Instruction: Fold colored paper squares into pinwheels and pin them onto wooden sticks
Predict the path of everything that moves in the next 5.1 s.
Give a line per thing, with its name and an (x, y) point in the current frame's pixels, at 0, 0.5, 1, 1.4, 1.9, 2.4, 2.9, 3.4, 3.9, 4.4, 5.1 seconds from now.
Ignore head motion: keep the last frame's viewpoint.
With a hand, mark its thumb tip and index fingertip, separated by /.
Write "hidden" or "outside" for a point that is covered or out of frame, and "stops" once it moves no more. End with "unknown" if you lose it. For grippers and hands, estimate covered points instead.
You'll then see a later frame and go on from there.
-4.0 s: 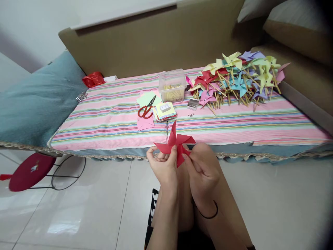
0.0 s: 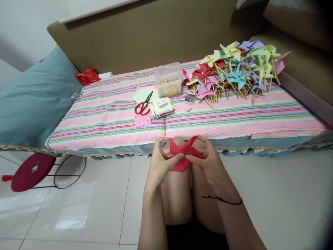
red paper pinwheel: (184, 153) (183, 152) (186, 146) (186, 146) (186, 136) (179, 107) (171, 93) (171, 82) (175, 83) (179, 83) (180, 82)
silver thumbtack: hidden hidden hidden hidden hidden hidden (187, 109) (192, 73) (180, 81) (183, 84) (182, 85)
left hand: (186, 153)/(170, 142) (183, 149)/(165, 140) (185, 145)/(166, 141) (185, 144)/(168, 141) (185, 134)/(170, 128) (179, 105)/(165, 101) (171, 91)/(158, 91) (170, 81)/(158, 83) (176, 83)/(164, 84) (181, 82)/(169, 83) (181, 81)/(169, 81)

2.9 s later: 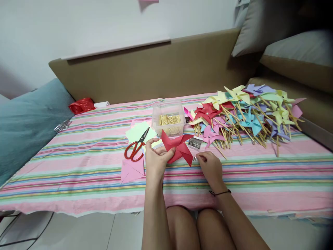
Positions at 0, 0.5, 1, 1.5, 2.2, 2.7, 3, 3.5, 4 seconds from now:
red paper pinwheel: (176, 148) (175, 131) (181, 131) (187, 131) (188, 131) (188, 131) (189, 132) (190, 134) (191, 136)
silver thumbtack: (196, 158) (205, 124) (188, 131) (191, 134) (191, 134) hidden hidden hidden hidden
left hand: (177, 147)/(159, 141) (175, 131)/(158, 129) (182, 131)/(167, 130) (189, 132)/(173, 129) (190, 132)/(174, 128) (190, 132)/(174, 128) (190, 133)/(174, 128) (191, 134)/(176, 129) (191, 136)/(177, 129)
right hand: (198, 155)/(197, 157) (204, 124)/(206, 123) (191, 131)/(191, 129) (193, 134)/(192, 134) (192, 134)/(192, 135) (192, 134)/(191, 136) (192, 133)/(193, 135) (192, 135)/(205, 124) (192, 136)/(207, 122)

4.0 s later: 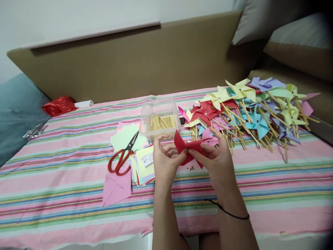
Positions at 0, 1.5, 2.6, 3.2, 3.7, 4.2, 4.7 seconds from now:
red paper pinwheel: (188, 149) (178, 149) (122, 158) (142, 162) (159, 157) stops
wooden stick: hidden hidden hidden (169, 138) (174, 148) (171, 151) (171, 151)
left hand: (189, 149)/(169, 139) (176, 148)/(156, 136) (118, 158)/(112, 152) (138, 158)/(129, 141) (160, 149)/(147, 133) stops
right hand: (190, 149)/(207, 128) (186, 150)/(196, 134) (153, 123)/(157, 123) (171, 142)/(170, 140) (180, 153)/(178, 152) (179, 156)/(174, 152) (180, 155)/(174, 152)

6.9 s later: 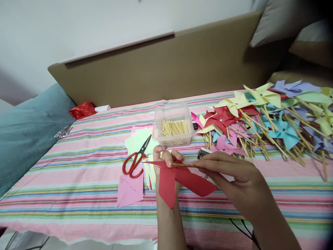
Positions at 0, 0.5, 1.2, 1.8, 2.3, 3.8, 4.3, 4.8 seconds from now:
red paper pinwheel: (174, 175) (174, 176) (178, 172) (171, 145) (171, 142) (250, 93) stops
silver thumbtack: hidden hidden hidden hidden (171, 142) (249, 92) stops
wooden stick: (187, 165) (187, 168) (191, 165) (199, 162) (205, 159) (263, 115) (265, 120) (265, 120)
left hand: (165, 154)/(162, 150) (167, 154)/(162, 151) (170, 158)/(163, 147) (171, 146)/(153, 145) (165, 144)/(154, 145) (216, 147)/(205, 145) (209, 145)/(199, 143) (158, 151)/(149, 149)
right hand: (203, 168)/(191, 165) (200, 169)/(189, 166) (203, 167)/(195, 164) (209, 169)/(207, 172) (217, 164)/(215, 165) (265, 131)/(258, 135) (258, 141)/(278, 134) (205, 152)/(202, 147)

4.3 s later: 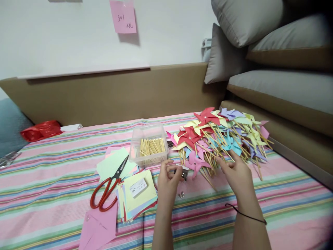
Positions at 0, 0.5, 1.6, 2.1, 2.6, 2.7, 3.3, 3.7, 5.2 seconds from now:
small white box: (138, 187) (138, 187) (115, 193) (124, 190) (139, 192) (138, 193) (133, 198) stops
yellow paper square: (139, 191) (139, 191) (136, 194) (138, 188) (158, 173) (159, 172) (161, 181) (158, 181) (164, 182)
left hand: (181, 165)/(173, 163) (135, 176)/(125, 175) (120, 191)/(116, 195) (128, 189)/(124, 191) (141, 202)/(134, 192) (142, 197)/(135, 186) (159, 173)/(161, 172) (163, 177)/(157, 169) (170, 182)/(162, 167)
right hand: (217, 157)/(230, 150) (178, 172)/(176, 167) (149, 202)/(145, 198) (154, 185)/(154, 190) (176, 175)/(179, 175) (177, 175)/(180, 175) (177, 178)/(179, 180) (180, 178)/(179, 169) (171, 178)/(173, 179)

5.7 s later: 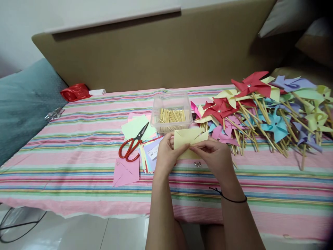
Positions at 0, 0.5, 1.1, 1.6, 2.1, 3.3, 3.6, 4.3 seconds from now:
yellow paper square: (190, 143) (186, 141) (188, 141) (187, 143) (190, 151) (194, 163) (192, 163) (191, 162)
left hand: (191, 144)/(183, 134) (189, 139)/(176, 133) (189, 139)/(174, 132) (191, 142)/(175, 133) (179, 141)/(169, 134) (193, 154)/(188, 140) (189, 155)/(185, 142) (188, 155)/(184, 142)
right hand: (190, 146)/(192, 147) (191, 143)/(201, 131) (191, 140)/(207, 127) (192, 142)/(207, 127) (193, 147)/(204, 131) (193, 153)/(197, 136) (191, 155)/(195, 136) (191, 156)/(196, 136)

